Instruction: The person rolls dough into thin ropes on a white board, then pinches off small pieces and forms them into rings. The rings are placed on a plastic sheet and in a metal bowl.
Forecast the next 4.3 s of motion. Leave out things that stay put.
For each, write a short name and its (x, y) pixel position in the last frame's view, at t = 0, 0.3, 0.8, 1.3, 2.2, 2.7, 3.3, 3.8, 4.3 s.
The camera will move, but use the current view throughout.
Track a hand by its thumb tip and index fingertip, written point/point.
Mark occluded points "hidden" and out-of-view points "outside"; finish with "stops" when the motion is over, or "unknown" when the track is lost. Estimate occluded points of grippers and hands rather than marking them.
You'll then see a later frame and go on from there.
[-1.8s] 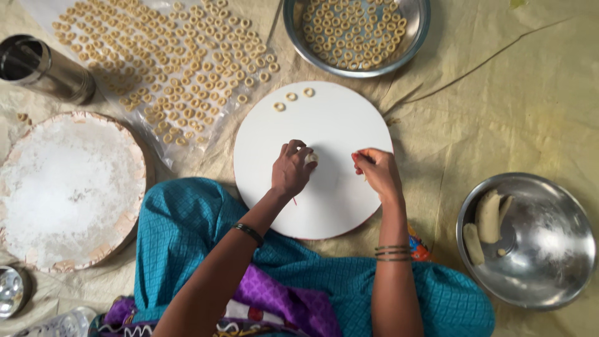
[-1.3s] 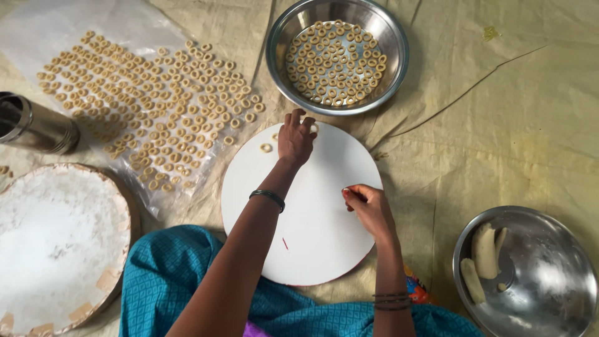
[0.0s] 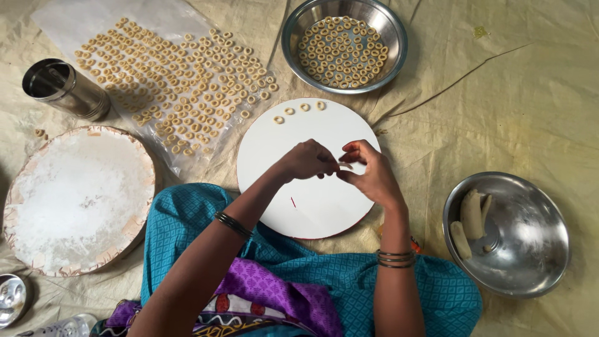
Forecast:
small dough ring: (344, 166) (341, 160) (339, 157) (340, 146) (345, 150) (342, 157) (335, 146) (337, 141) (339, 143)
left hand: (336, 168)/(334, 170) (333, 163)/(336, 165) (332, 156)/(333, 166) (335, 147)/(341, 152) (337, 155)/(347, 151) (335, 159)/(341, 156) (330, 147)/(337, 150) (331, 147)/(337, 148) (328, 138)/(340, 147)
right hand: (336, 174)/(343, 152) (339, 170)/(340, 158) (342, 165)/(341, 158) (342, 158)/(340, 157) (342, 163)/(340, 165) (343, 163)/(341, 166) (358, 155)/(353, 158) stops

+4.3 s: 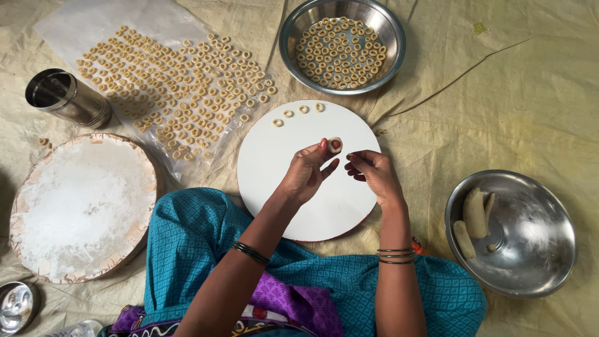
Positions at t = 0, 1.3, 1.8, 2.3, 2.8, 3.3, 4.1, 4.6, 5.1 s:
small dough ring: (334, 145) (323, 159) (260, 199) (180, 247) (67, 286) (74, 268) (291, 220) (327, 197) (334, 115)
tiny dough scrap: (349, 157) hidden hidden (349, 187) stops
left hand: (323, 140)/(335, 149) (325, 162)/(332, 159) (280, 205)/(306, 189) (241, 251)/(268, 228) (203, 253)/(216, 237) (202, 243)/(220, 236) (295, 185)/(286, 167) (307, 183)/(289, 161) (306, 182)/(288, 161)
right hand: (351, 157)/(347, 160) (341, 174)/(341, 169) (302, 206)/(311, 193) (284, 228)/(291, 218) (226, 257)/(231, 238) (220, 248)/(232, 238) (335, 225)/(336, 219) (353, 204)/(358, 198) (357, 127)/(359, 114)

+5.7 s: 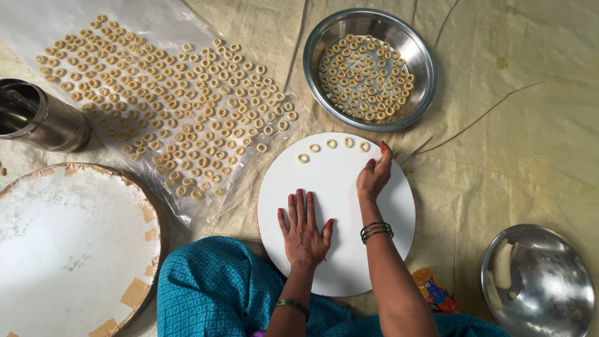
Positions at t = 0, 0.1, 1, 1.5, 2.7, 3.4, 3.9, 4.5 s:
small dough ring: (314, 148) (314, 148) (314, 148) (314, 148) (314, 148) (326, 150) (263, 65) (230, 36)
left hand: (331, 219)/(308, 193) (331, 221)/(309, 196) (331, 227)/(319, 198) (322, 229)/(315, 206) (246, 141)/(254, 134) (242, 137)/(246, 132) (242, 131)/(245, 126) (255, 133)/(256, 127)
right hand: (371, 162)/(382, 144) (369, 163)/(383, 147) (335, 242)/(336, 224) (332, 245)/(338, 229) (320, 184)/(326, 171) (327, 170)/(328, 164) (266, 67)/(268, 63) (227, 36)/(228, 33)

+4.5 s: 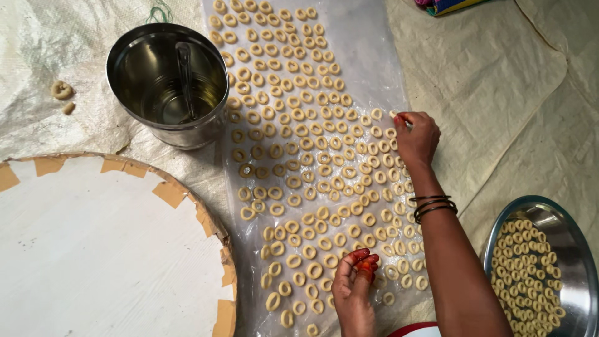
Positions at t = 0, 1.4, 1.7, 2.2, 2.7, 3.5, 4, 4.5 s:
small dough ring: (393, 114) (372, 115) (370, 114) (373, 125) stops
small dough ring: outside outside outside outside outside outside (370, 167) (356, 149)
left hand: (364, 266)/(366, 253) (363, 269)/(365, 255) (362, 268)/(364, 254) (369, 270)/(374, 259) (420, 326)/(423, 310) (385, 312)/(390, 297) (360, 288)/(365, 277) (361, 284)/(368, 273)
right hand: (397, 119)/(401, 117) (377, 122)/(375, 117) (376, 121)/(374, 117) (416, 165)/(420, 157) outside outside (366, 165)/(371, 161) (349, 148)/(352, 141)

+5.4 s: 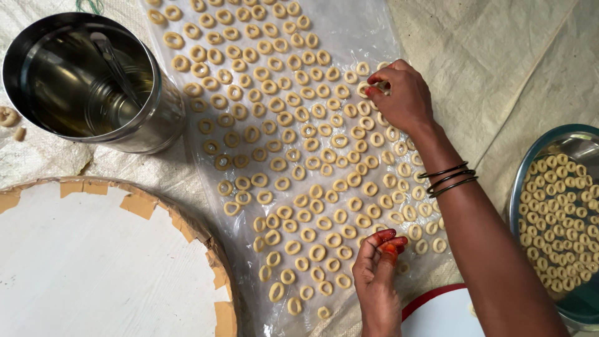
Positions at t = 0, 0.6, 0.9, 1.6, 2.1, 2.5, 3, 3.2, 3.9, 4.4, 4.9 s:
left hand: (389, 246)/(395, 237) (391, 248)/(398, 235) (392, 246)/(398, 236) (392, 246)/(398, 235) (392, 246)/(398, 234) (393, 247)/(398, 233) (397, 248)/(402, 235) (396, 249)/(401, 234) (398, 250)/(404, 238) (401, 253)/(408, 244) (427, 282)/(433, 267)
right hand: (370, 92)/(373, 83) (413, 61)/(411, 52) (379, 74)/(384, 69) (363, 99)/(362, 93) (376, 85)/(374, 74) (368, 73)/(368, 66) (382, 89)/(381, 84) (382, 91)/(382, 87) (388, 85)/(382, 78) (391, 85)/(389, 77) (549, 318)/(556, 306)

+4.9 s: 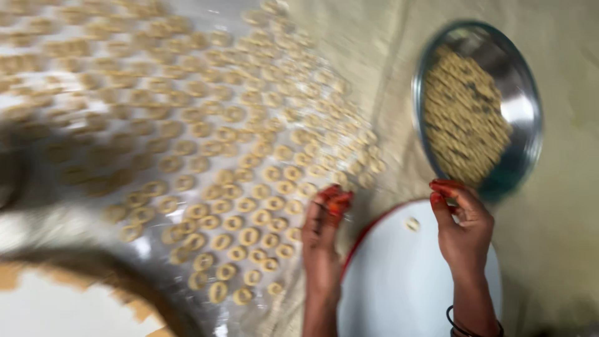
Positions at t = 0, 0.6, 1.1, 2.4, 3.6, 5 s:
small dough ring: (412, 224) (424, 245) (293, 99) hidden hidden hidden
small dough ring: hidden (468, 238) hidden hidden (315, 199) (290, 201)
small dough ring: hidden (484, 248) hidden hidden (455, 243) (209, 44)
left hand: (333, 206)/(336, 191) (340, 217)/(341, 201) (301, 200)/(305, 187) (288, 194)/(294, 182) (316, 214)/(318, 198) (282, 195)/(277, 177)
right hand: (432, 195)/(434, 184) (428, 252)/(431, 243) (299, 107)/(299, 101) (256, 21)/(233, 2) (452, 251)/(459, 241) (210, 50)/(213, 38)

